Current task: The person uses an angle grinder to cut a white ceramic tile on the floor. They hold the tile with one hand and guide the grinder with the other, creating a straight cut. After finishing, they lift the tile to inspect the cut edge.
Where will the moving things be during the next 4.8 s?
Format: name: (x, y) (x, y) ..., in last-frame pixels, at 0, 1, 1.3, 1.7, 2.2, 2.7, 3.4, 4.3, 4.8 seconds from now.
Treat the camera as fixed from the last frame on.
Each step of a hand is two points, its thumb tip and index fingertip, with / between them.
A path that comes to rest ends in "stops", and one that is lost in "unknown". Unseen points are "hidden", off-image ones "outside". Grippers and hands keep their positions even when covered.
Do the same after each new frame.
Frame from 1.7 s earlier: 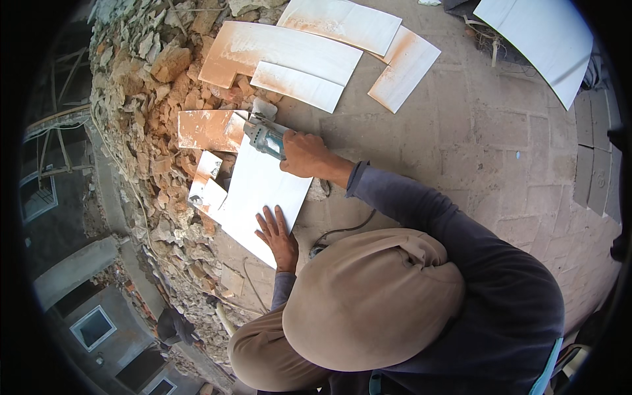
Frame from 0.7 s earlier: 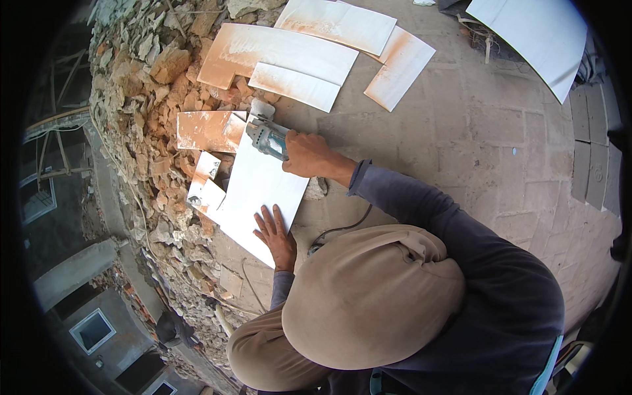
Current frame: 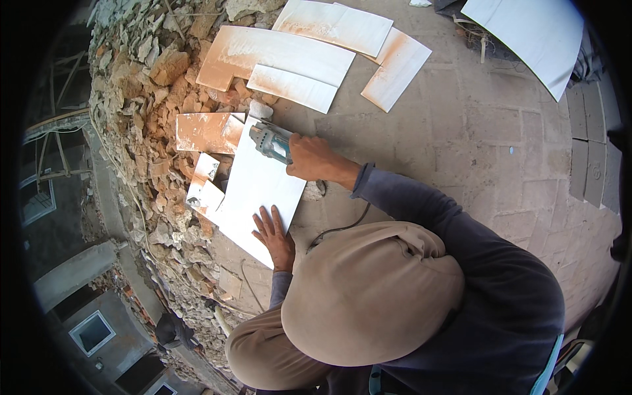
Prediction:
teal angle grinder: (274, 143) (285, 149) (285, 149) (282, 147) (275, 144) (271, 142) (272, 142) (282, 148) (287, 149)
right hand: (293, 166)/(301, 146) (308, 172)/(314, 153) (309, 173)/(315, 153) (303, 171)/(311, 152) (296, 168)/(305, 149) (291, 165)/(299, 146) (291, 165)/(299, 146) (303, 172)/(310, 152) (308, 175)/(316, 154)

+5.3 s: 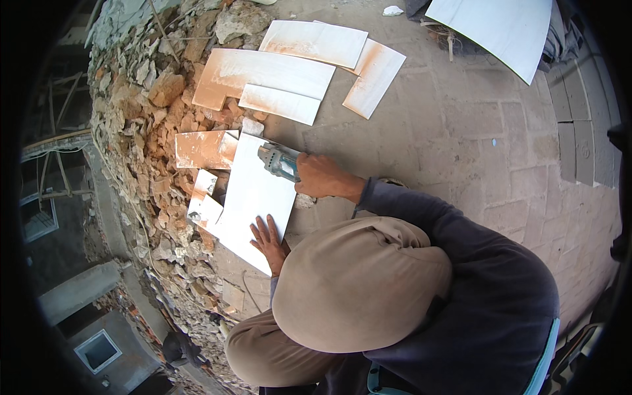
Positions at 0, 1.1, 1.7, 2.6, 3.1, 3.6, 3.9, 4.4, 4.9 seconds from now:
teal angle grinder: (280, 162) (279, 162) (273, 159) (262, 154) (261, 153) (265, 156) (270, 158) (276, 161) (284, 164)
right hand: (302, 185)/(308, 166) (301, 184)/(306, 165) (294, 180)/(300, 162) (281, 174)/(288, 157) (279, 175)/(286, 156) (286, 177)/(292, 159) (290, 179)/(296, 161) (298, 182)/(303, 165) (306, 186)/(312, 168)

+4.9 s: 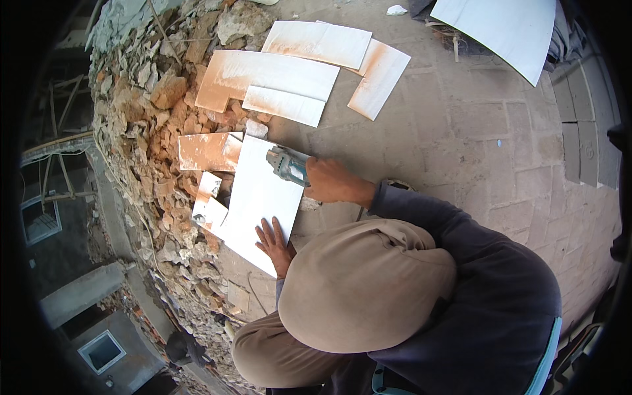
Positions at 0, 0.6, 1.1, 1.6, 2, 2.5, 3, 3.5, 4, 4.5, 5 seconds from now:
teal angle grinder: (289, 166) (298, 170) (312, 145) (335, 116) (333, 118) (331, 123) (285, 145) (258, 153) stops
white ceramic tile: (260, 206) (261, 205) (265, 203) (247, 192) (246, 190) (250, 192) (264, 205) stops
left hand: (285, 240)/(274, 217) (285, 241)/(274, 217) (281, 246)/(271, 219) (250, 250)/(243, 223) (244, 249)/(236, 223) (251, 251)/(244, 222) (283, 246)/(272, 219) stops
right hand: (312, 188)/(317, 170) (322, 193)/(327, 173) (334, 176)/(345, 156) (351, 151)/(368, 131) (350, 154)/(365, 134) (348, 158)/(363, 138) (310, 169)/(319, 149) (280, 175)/(286, 156) stops

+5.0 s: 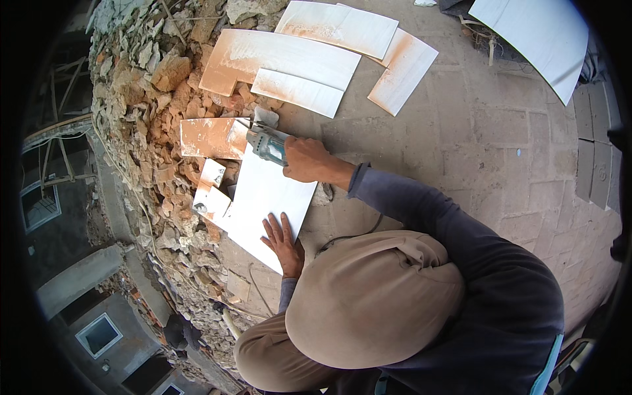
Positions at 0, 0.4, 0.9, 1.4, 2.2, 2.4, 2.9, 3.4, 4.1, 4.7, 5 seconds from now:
teal angle grinder: (269, 144) (273, 146) (277, 148) (278, 149) (285, 152) (280, 149) (275, 147) (287, 152) (269, 144) (268, 144) (275, 147)
right hand: (289, 169)/(296, 148) (293, 170)/(301, 149) (298, 173)/(306, 153) (299, 173)/(306, 153) (308, 175)/(315, 157) (302, 173)/(310, 154) (296, 171)/(303, 152) (310, 177)/(317, 158) (287, 166)/(295, 148) (287, 166)/(295, 148) (297, 171)/(303, 152)

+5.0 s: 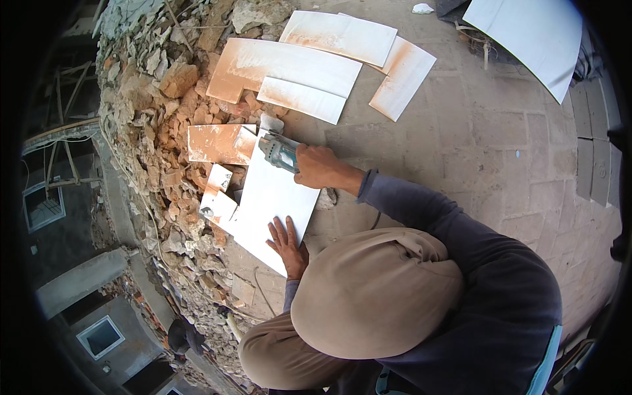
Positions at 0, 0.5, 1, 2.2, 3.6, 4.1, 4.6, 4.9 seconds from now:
teal angle grinder: (280, 152) (288, 156) (295, 160) (297, 161) (295, 158) (280, 152) (346, 110) (359, 113)
white ceramic tile: (274, 204) (273, 204) (273, 204) (273, 203) (274, 203) (272, 202) (274, 200) (262, 189)
left hand: (298, 245)/(287, 217) (298, 244)/(287, 217) (297, 245)/(287, 217) (297, 244)/(287, 216) (297, 243)/(288, 216) (298, 243)/(289, 216) (282, 253)/(275, 222) (259, 251)/(254, 222)
right hand: (302, 175)/(308, 158) (310, 178)/(317, 160) (318, 183)/(324, 165) (320, 184)/(326, 165) (317, 182)/(323, 163) (302, 174)/(311, 155) (358, 143)/(376, 125) (372, 150)/(386, 129)

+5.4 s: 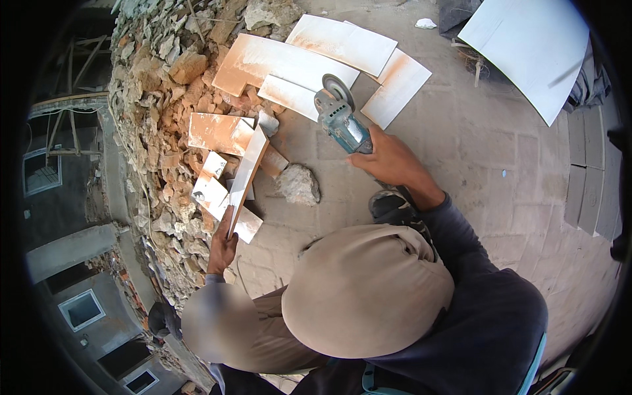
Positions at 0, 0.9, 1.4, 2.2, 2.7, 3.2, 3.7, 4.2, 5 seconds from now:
teal angle grinder: (343, 121) (310, 131) (276, 150) (277, 148) (278, 150) (280, 152) (282, 153) (278, 150) (284, 154)
white ceramic tile: (248, 175) (265, 189) (264, 197) stops
left hand: (233, 237)/(231, 208) (269, 241)/(266, 211) (284, 237)/(277, 210) stops
right hand: (353, 158)/(371, 143) (327, 164)/(343, 145) (296, 176)/(304, 157) (296, 174)/(303, 156) (296, 175)/(305, 157) (298, 175)/(306, 157) (300, 177)/(309, 160) (295, 174)/(303, 157) (302, 177)/(310, 160)

